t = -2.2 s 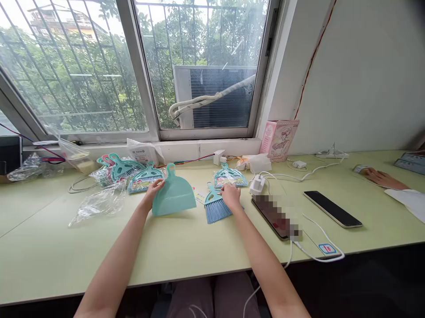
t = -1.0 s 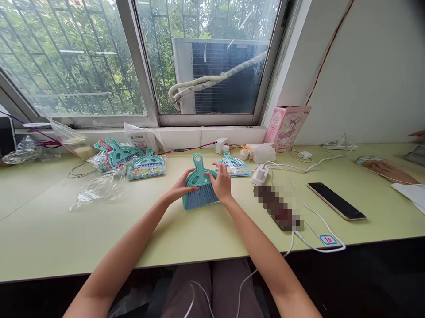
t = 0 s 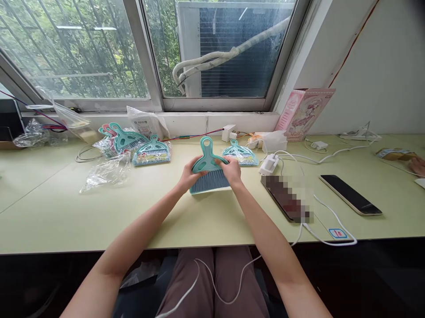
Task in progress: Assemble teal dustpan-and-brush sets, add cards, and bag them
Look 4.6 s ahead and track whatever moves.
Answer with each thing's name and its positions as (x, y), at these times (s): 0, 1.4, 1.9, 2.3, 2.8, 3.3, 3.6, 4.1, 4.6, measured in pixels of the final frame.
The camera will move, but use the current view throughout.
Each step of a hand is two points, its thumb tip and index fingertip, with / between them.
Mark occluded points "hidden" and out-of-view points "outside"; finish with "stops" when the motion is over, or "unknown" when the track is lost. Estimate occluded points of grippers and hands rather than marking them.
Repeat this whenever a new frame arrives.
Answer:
teal dustpan: (209, 172) (212, 173) (180, 154) (180, 154) (180, 154) (196, 161) (201, 164) stops
teal brush with blue bristles: (209, 169) (213, 170) (180, 153) (179, 154) (179, 155) (196, 160) (200, 164) stops
left hand: (210, 171)/(206, 157) (212, 174)/(210, 159) (173, 151)/(172, 151) unknown
right hand: (215, 158)/(216, 161) (213, 157)/(212, 159) (215, 166)/(213, 162) (211, 183)/(205, 174) (214, 177)/(214, 176) (213, 165)/(215, 164) (217, 165)/(218, 164) stops

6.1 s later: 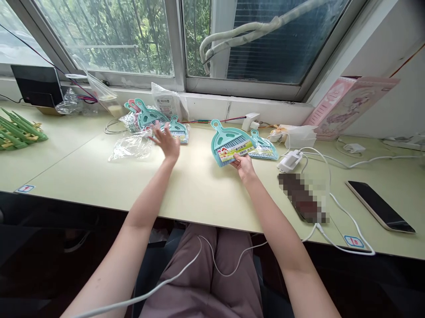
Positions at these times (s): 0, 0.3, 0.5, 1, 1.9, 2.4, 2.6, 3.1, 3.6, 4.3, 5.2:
teal dustpan: (230, 144) (235, 144) (239, 143) (242, 145) (229, 154) (232, 157) (230, 158) (229, 155) (228, 149) (218, 155) (226, 141)
teal brush with blue bristles: (229, 142) (234, 142) (239, 142) (242, 143) (228, 153) (230, 156) (229, 157) (228, 154) (227, 148) (218, 154) (226, 139)
colorful label card: (235, 151) (240, 151) (244, 149) (247, 150) (237, 155) (242, 157) (240, 157) (239, 155) (238, 152) (227, 158) (235, 148)
clear plastic bag: (131, 147) (129, 148) (159, 122) (200, 147) (196, 141) (196, 142) (195, 143) (194, 141) (200, 131) (204, 138) (217, 137)
left hand: (184, 135)/(172, 123) (158, 141)/(158, 136) (175, 135)/(181, 128) (188, 149)/(192, 151) (201, 155)/(204, 148) (201, 152)/(201, 152) (200, 154)/(199, 156) (200, 151)/(199, 155) (193, 135)/(191, 136) (206, 141)/(206, 143) (213, 142)/(226, 145)
right hand: (233, 154)/(238, 148) (238, 155)/(242, 149) (241, 153)/(245, 147) (245, 154)/(248, 151) (237, 159)/(237, 156) (243, 161)/(243, 156) (241, 162)/(242, 156) (240, 159)/(241, 154) (238, 155)/(238, 149) (227, 159)/(228, 152) (232, 152)/(233, 149)

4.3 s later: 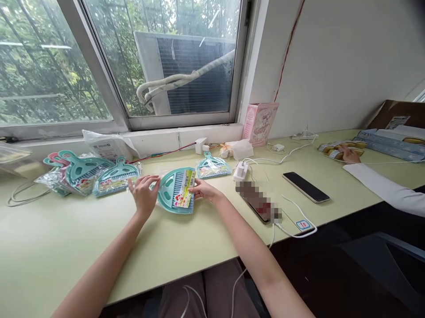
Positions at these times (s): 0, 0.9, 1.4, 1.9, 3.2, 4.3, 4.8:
teal dustpan: (176, 190) (180, 173) (158, 201) (158, 189) (180, 171) stops
teal brush with blue bristles: (175, 189) (179, 171) (157, 199) (157, 188) (179, 169) stops
colorful label card: (186, 190) (190, 177) (173, 201) (170, 194) (187, 179) stops
clear plastic bag: (153, 179) (168, 175) (145, 197) (155, 189) (179, 173) stops
left hand: (159, 180)/(160, 181) (165, 180)/(181, 177) (138, 177)/(159, 169) unknown
right hand: (185, 191)/(186, 183) (189, 182)/(189, 178) (172, 203)/(172, 200) (172, 195)/(171, 192) (189, 181)/(188, 174) (187, 182)/(188, 177) (187, 182)/(187, 177)

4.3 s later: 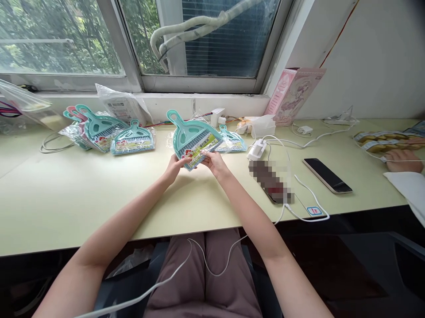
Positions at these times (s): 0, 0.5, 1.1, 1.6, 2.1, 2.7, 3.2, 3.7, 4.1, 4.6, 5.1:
teal dustpan: (195, 141) (195, 140) (195, 142) (195, 141) (197, 143) (197, 142) (195, 144) (192, 145) (166, 132) (179, 142) (186, 147)
teal brush with blue bristles: (195, 140) (194, 139) (194, 140) (194, 139) (196, 141) (196, 140) (194, 142) (191, 143) (165, 130) (178, 140) (185, 144)
colorful label card: (201, 150) (200, 150) (200, 151) (200, 151) (201, 152) (202, 150) (200, 153) (197, 154) (173, 140) (183, 149) (190, 155)
clear plastic bag: (195, 143) (194, 142) (194, 143) (195, 143) (197, 145) (196, 143) (195, 147) (192, 150) (168, 137) (180, 146) (186, 151)
left hand: (193, 158)/(194, 154) (191, 158)/(192, 154) (192, 156)/(192, 153) (193, 157)/(194, 155) (194, 158)/(195, 154) (188, 150)/(196, 150) (194, 160)/(194, 156) (188, 158)/(187, 155) (166, 149)/(161, 144) (172, 156)/(171, 149) (180, 160)/(179, 157)
right hand: (201, 152)/(201, 147) (200, 152)/(201, 147) (201, 152)/(202, 148) (201, 152)/(201, 148) (203, 154)/(204, 147) (203, 152)/(204, 145) (201, 154)/(203, 151) (205, 149)/(199, 150) (207, 152)/(208, 135) (206, 147)/(203, 144) (206, 149)/(210, 150)

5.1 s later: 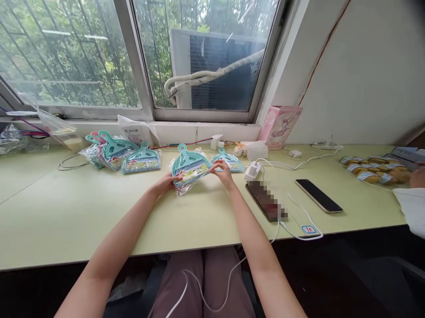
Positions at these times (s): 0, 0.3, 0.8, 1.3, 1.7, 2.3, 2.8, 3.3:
teal dustpan: (190, 167) (196, 166) (201, 167) (204, 167) (200, 164) (200, 166) stops
teal brush with blue bristles: (189, 165) (195, 165) (201, 166) (204, 165) (200, 163) (200, 164) stops
colorful label card: (193, 175) (198, 174) (204, 175) (206, 173) (201, 174) (199, 175) stops
clear plastic bag: (190, 170) (196, 169) (201, 169) (204, 168) (200, 166) (200, 167) stops
left hand: (184, 179)/(183, 176) (191, 180)/(191, 176) (198, 181)/(197, 176) (200, 186)/(199, 170) (192, 172)/(192, 171) (189, 171)/(189, 172) (189, 172)/(191, 174) (192, 176)/(192, 176)
right hand: (208, 169)/(211, 171) (214, 165)/(217, 167) (216, 167)/(222, 162) (216, 169)/(218, 169) (212, 171)/(215, 170) (205, 176)/(210, 165) (207, 180)/(209, 172) (206, 179)/(209, 172)

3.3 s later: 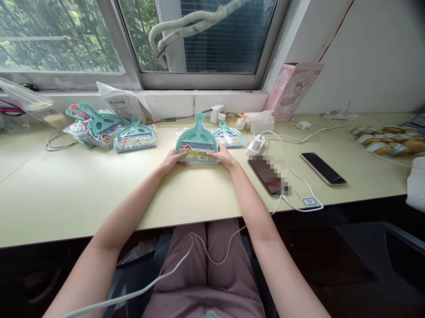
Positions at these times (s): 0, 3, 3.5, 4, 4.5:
teal dustpan: (197, 144) (226, 136) stops
teal brush with blue bristles: (197, 142) (226, 134) stops
colorful label card: (197, 155) (226, 140) stops
clear plastic bag: (197, 146) (226, 136) stops
bagged teal dustpan set: (135, 137) (135, 141) (141, 140) (158, 146) (177, 152)
left hand: (190, 153)/(190, 153) (119, 148)/(111, 151) (132, 150)/(122, 149) unknown
right hand: (205, 155)/(208, 147) (238, 144)/(237, 142) (230, 140)/(234, 133) (219, 148)/(231, 131) (188, 165)/(188, 148)

